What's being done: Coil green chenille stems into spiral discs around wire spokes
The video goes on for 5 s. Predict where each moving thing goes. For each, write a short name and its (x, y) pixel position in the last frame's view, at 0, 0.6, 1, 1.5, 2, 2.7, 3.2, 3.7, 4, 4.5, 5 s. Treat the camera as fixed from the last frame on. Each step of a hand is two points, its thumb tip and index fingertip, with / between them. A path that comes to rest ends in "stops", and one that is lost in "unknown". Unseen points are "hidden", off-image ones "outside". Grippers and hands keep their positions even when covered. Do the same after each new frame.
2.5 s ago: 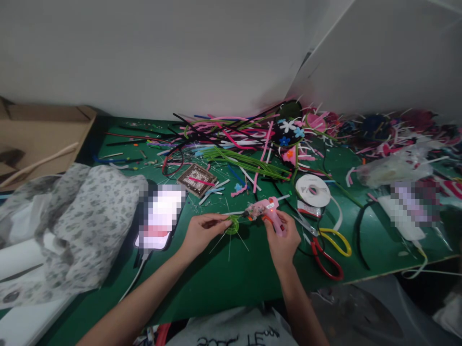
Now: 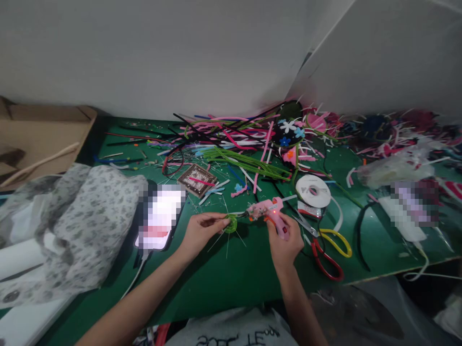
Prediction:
green spiral disc with wire spokes: (230, 224) (231, 225) (231, 226) (233, 230) (232, 230) (224, 228) (226, 240) (225, 237) (230, 227) (232, 227) (232, 232)
green chenille stem: hidden hidden hidden hidden hidden hidden hidden (299, 170) (267, 237) (256, 245) (262, 265)
left hand: (229, 222)/(228, 217) (229, 225)/(228, 219) (229, 225)/(228, 220) (230, 228)/(230, 223) (230, 227)/(229, 222) (226, 224)/(224, 221) (228, 236)/(227, 234) (226, 232)/(226, 229) (229, 222)/(228, 219) (232, 224)/(231, 217) (232, 229)/(233, 223)
right hand: (271, 220)/(279, 215) (271, 220)/(280, 215) (270, 220)/(279, 215) (267, 216)/(275, 211) (265, 225)/(263, 222) (259, 203)/(257, 197) (237, 164)/(239, 167) (301, 179)/(293, 172) (258, 230)/(254, 225) (238, 224)/(235, 227) (239, 228)/(237, 233)

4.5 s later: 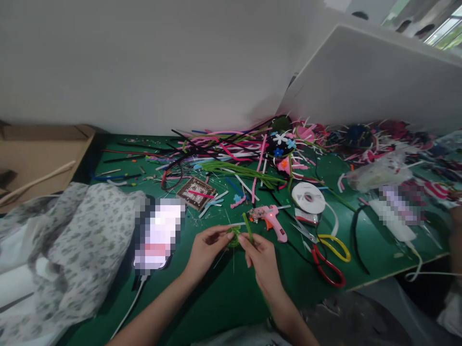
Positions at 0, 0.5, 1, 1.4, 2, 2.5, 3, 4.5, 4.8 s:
green spiral disc with wire spokes: (234, 238) (234, 243) (239, 247) (238, 246) (230, 242) (233, 250) stops
green chenille stem: (259, 255) (267, 275) (281, 276) (281, 272) (289, 272) (272, 245) (263, 241) (269, 247) (269, 247)
left hand: (234, 235)/(232, 229) (235, 240)/(235, 234) (237, 248)/(234, 239) (237, 245)/(233, 241) (229, 235)/(225, 234) (233, 244)/(228, 241) stops
right hand: (240, 235)/(237, 238) (241, 238)/(239, 244) (243, 242)/(245, 249) (242, 240)/(244, 249) (264, 225)/(256, 237) (252, 231)/(243, 227) (243, 233)/(236, 230) (255, 236)/(246, 234) (254, 236)/(246, 235)

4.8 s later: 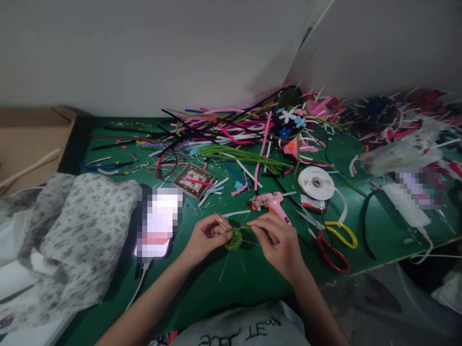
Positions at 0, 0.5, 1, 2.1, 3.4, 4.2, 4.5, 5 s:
green spiral disc with wire spokes: (234, 239) (234, 238) (234, 237) (236, 241) (237, 237) (238, 238) (239, 237) (249, 238)
green chenille stem: (272, 240) (270, 240) (271, 245) (268, 249) (263, 243) (263, 244) (264, 243) (272, 237)
left hand: (233, 234)/(228, 231) (233, 234)/(229, 231) (234, 232)/(229, 230) (237, 237)/(233, 234) (236, 234)/(235, 230) (237, 235)/(235, 233) (238, 235)/(236, 231) (239, 233)/(247, 231)
right hand: (256, 228)/(247, 227) (253, 228)/(243, 229) (251, 233)/(242, 233) (253, 239)/(245, 239) (243, 237)/(243, 232) (243, 237)/(243, 234) (244, 235)/(243, 232) (258, 233)/(253, 231)

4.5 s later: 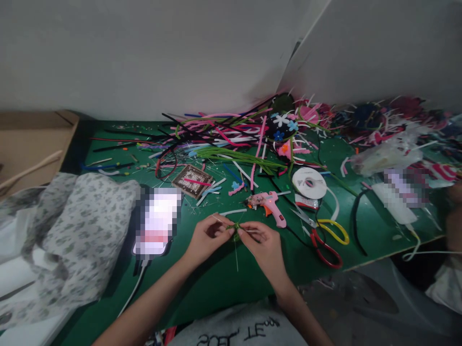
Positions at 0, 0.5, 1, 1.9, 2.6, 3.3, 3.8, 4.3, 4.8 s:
green spiral disc with wire spokes: (235, 233) (245, 234) (237, 232) (236, 231) (236, 231) (238, 231) stops
green chenille stem: (259, 237) (267, 232) (258, 232) (256, 231) (257, 232) stops
left hand: (234, 231)/(233, 227) (235, 229)/(243, 227) (233, 231)/(234, 228) (231, 230)/(235, 228) (231, 233)/(235, 229) (232, 233)/(237, 230) stops
right hand: (241, 230)/(239, 228) (253, 228)/(248, 227) (244, 228)/(240, 226) (242, 228)/(239, 226) (244, 229)/(240, 228) (241, 234)/(237, 220) (241, 236)/(238, 227) (242, 236)/(240, 222) (247, 234)/(244, 221)

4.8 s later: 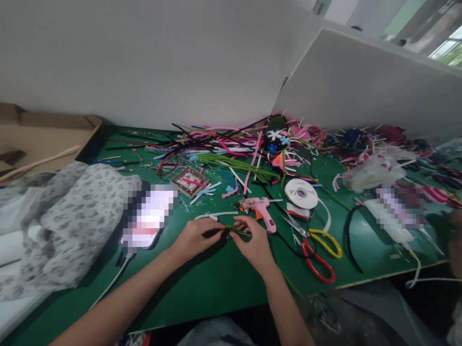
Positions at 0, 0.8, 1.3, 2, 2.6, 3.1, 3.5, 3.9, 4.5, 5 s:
green spiral disc with wire spokes: (227, 232) (228, 235) (218, 229) (214, 230) stops
green chenille stem: (246, 235) (250, 238) (237, 223) (235, 227) stops
left hand: (222, 230)/(227, 229) (224, 234)/(227, 233) (212, 226)/(215, 226) (209, 228)/(212, 227) stops
right hand: (235, 234)/(234, 220) (236, 235)/(233, 233) (223, 225)/(220, 224) (223, 227)/(217, 225) (220, 228)/(217, 226) stops

